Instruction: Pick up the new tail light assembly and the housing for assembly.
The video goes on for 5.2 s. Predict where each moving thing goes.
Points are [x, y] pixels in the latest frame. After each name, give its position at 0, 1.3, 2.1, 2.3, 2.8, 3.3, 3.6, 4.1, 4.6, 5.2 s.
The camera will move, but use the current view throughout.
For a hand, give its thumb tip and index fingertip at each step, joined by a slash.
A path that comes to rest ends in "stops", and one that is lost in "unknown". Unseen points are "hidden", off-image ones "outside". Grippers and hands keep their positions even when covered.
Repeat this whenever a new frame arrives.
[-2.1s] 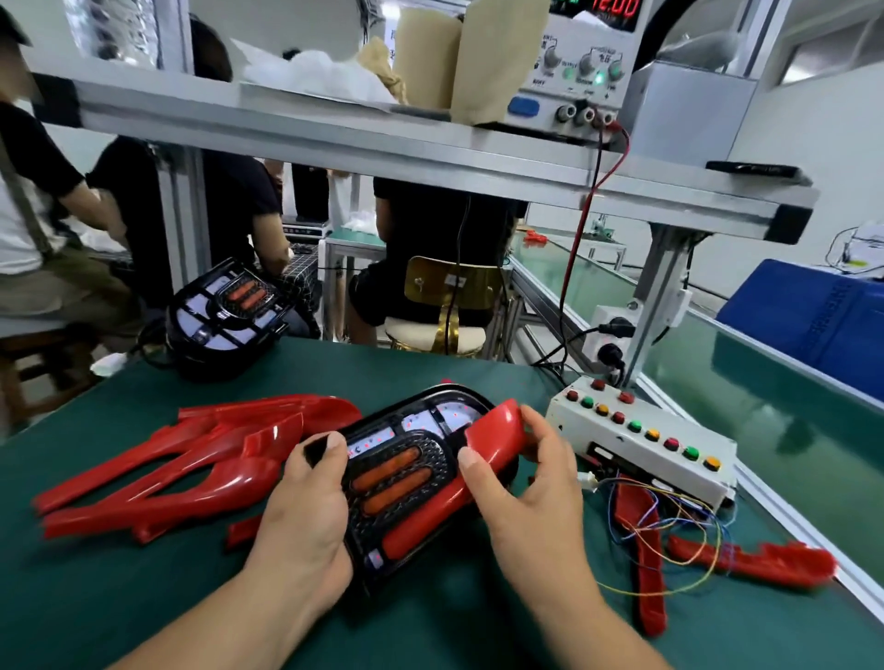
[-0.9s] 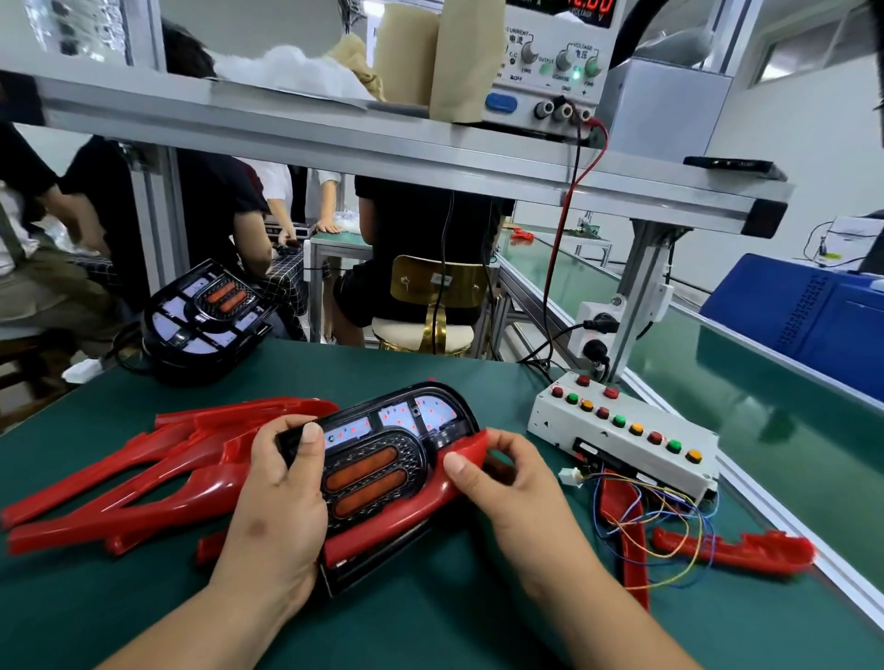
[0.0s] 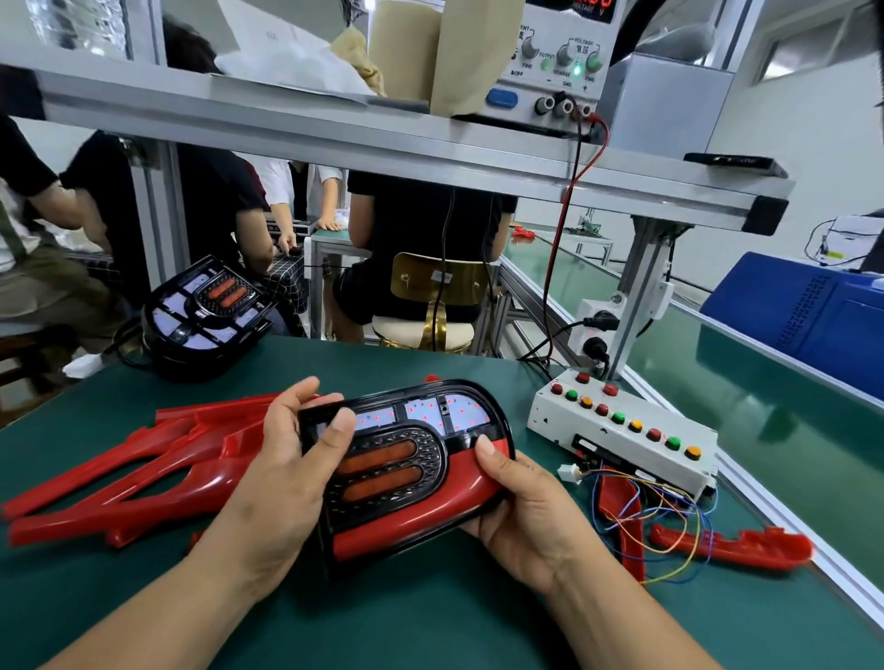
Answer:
black tail light base with orange strips: [407, 470] [423, 429] [420, 430] [445, 439] [433, 470] [430, 471] [425, 471] [426, 475] [425, 478] [436, 476]
red curved housing cover: [421, 511] [419, 471] [420, 467] [454, 470] [442, 502] [440, 505] [438, 506] [440, 506] [438, 505] [444, 511]
red curved housing cover: [235, 419] [235, 419] [235, 419] [235, 419] [235, 419] [267, 431] [309, 377] [520, 411] [528, 418] [527, 416]
red curved housing cover: [145, 510] [145, 510] [145, 510] [145, 510] [161, 504] [193, 542] [95, 596] stops
left hand: [347, 417]/[331, 375] [368, 456]/[376, 413] [372, 455]/[387, 431] [384, 459]/[385, 478] [250, 441]/[230, 428] [263, 426]/[277, 426] [318, 385]/[313, 317] [478, 429]/[500, 371] [472, 441]/[490, 379] [409, 435]/[423, 405]
right hand: [465, 447]/[440, 441] [467, 454]/[463, 419] [486, 433]/[459, 422] [504, 432]/[480, 429] [489, 447]/[475, 452] [484, 451]/[470, 456] [494, 425]/[460, 449] [523, 417]/[470, 442] [519, 416]/[468, 438] [497, 420]/[474, 422]

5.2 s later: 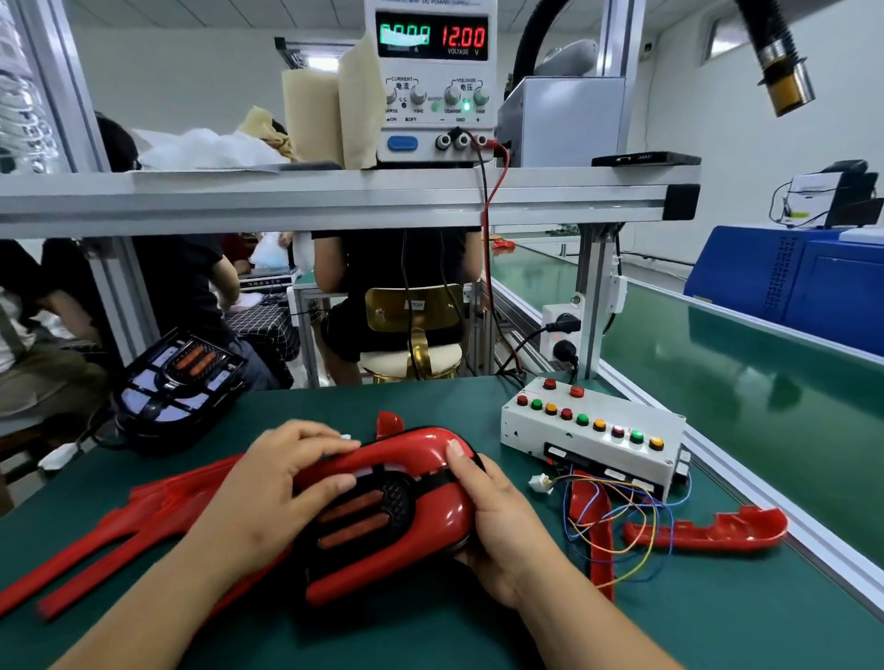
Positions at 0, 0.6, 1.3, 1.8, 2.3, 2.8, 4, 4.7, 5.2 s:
black tail light base with orange strips: [389, 511] [379, 511] [376, 513] [377, 514] [380, 516] [378, 515] [373, 531] stops
red curved housing cover: [401, 546] [393, 548] [389, 552] [390, 553] [392, 556] [390, 555] [373, 581] stops
red curved housing cover: [387, 455] [353, 456] [354, 459] [359, 462] [361, 465] [358, 467] [334, 483] [326, 478] [323, 479]
left hand: [358, 475]/[368, 444] [330, 470]/[344, 444] [325, 467]/[345, 441] [329, 480]/[349, 447] [335, 488]/[357, 452] [334, 476]/[357, 446] [336, 476]/[333, 456] [314, 460]/[341, 455] [262, 447]/[338, 455]
right hand: [439, 447]/[426, 451] [433, 451]/[417, 458] [443, 440]/[418, 457] [438, 448]/[419, 456] [428, 462]/[422, 459] [432, 454]/[423, 461] [389, 493]/[423, 451] [395, 482]/[392, 458] [405, 477]/[400, 455]

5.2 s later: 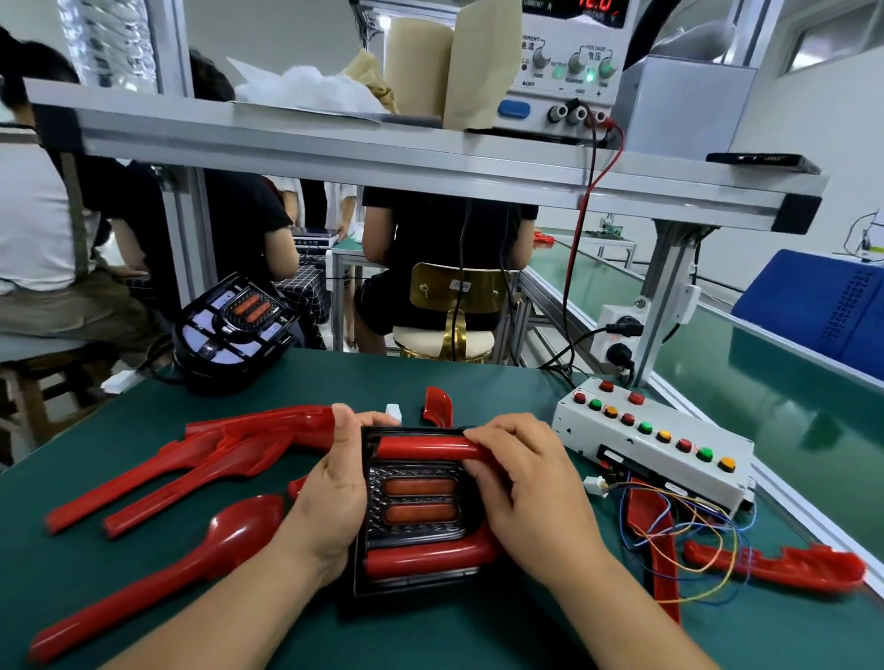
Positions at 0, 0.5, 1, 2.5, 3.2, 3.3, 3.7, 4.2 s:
black tail light base with orange strips: [435, 507] [431, 505] [443, 509] [452, 493] [446, 491] [445, 488] [448, 482] [454, 467]
red curved housing cover: [435, 555] [435, 555] [447, 560] [479, 534] [447, 530] [447, 527] [454, 525] [455, 508]
red curved housing cover: [431, 448] [422, 446] [447, 457] [456, 455] [454, 448] [452, 446] [454, 440] [463, 425]
left hand: [347, 404]/[405, 424] [379, 408]/[407, 425] [401, 439]/[405, 423] [486, 585]/[505, 520] [413, 484]/[420, 412] [399, 478]/[383, 408] [420, 484]/[370, 398] [405, 495]/[397, 402]
right hand: [471, 457]/[468, 434] [458, 454]/[450, 424] [505, 447]/[490, 458] [515, 428]/[484, 465] [489, 514]/[493, 436] [487, 508]/[493, 434] [496, 499]/[488, 427] [503, 486]/[507, 412]

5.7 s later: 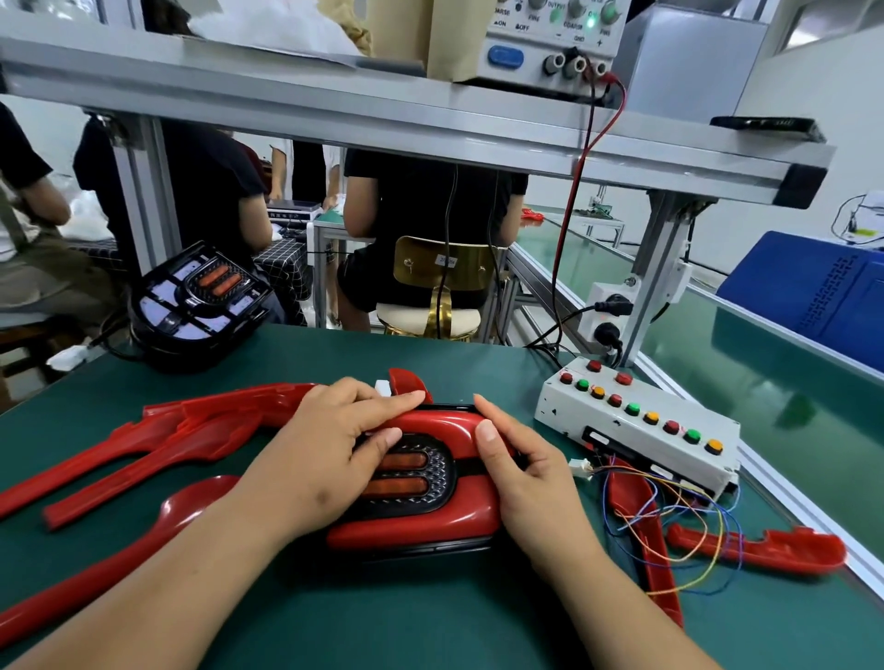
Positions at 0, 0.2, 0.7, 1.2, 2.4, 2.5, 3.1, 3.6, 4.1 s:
black tail light base with orange strips: [417, 478] [416, 479] [414, 479] [426, 480] [412, 466] [410, 468] [413, 471] [407, 477] [425, 447]
red curved housing cover: [420, 525] [419, 527] [417, 527] [429, 530] [415, 517] [413, 520] [414, 520] [409, 528] [421, 490]
red curved housing cover: [431, 426] [428, 427] [423, 424] [426, 428] [419, 418] [417, 421] [421, 423] [415, 428] [437, 404]
left hand: [395, 428]/[425, 388] [394, 414]/[402, 367] [376, 396]/[366, 405] [359, 403]/[383, 400] [341, 387]/[370, 413] [345, 393]/[367, 417] [350, 398]/[396, 430] [345, 388]/[365, 409] [376, 427]/[378, 395]
right hand: [477, 430]/[464, 400] [477, 430]/[493, 376] [474, 428]/[468, 412] [487, 429]/[479, 411] [495, 408]/[479, 433] [490, 404]/[478, 438] [499, 403]/[476, 434] [488, 408]/[471, 437] [470, 429]/[491, 409]

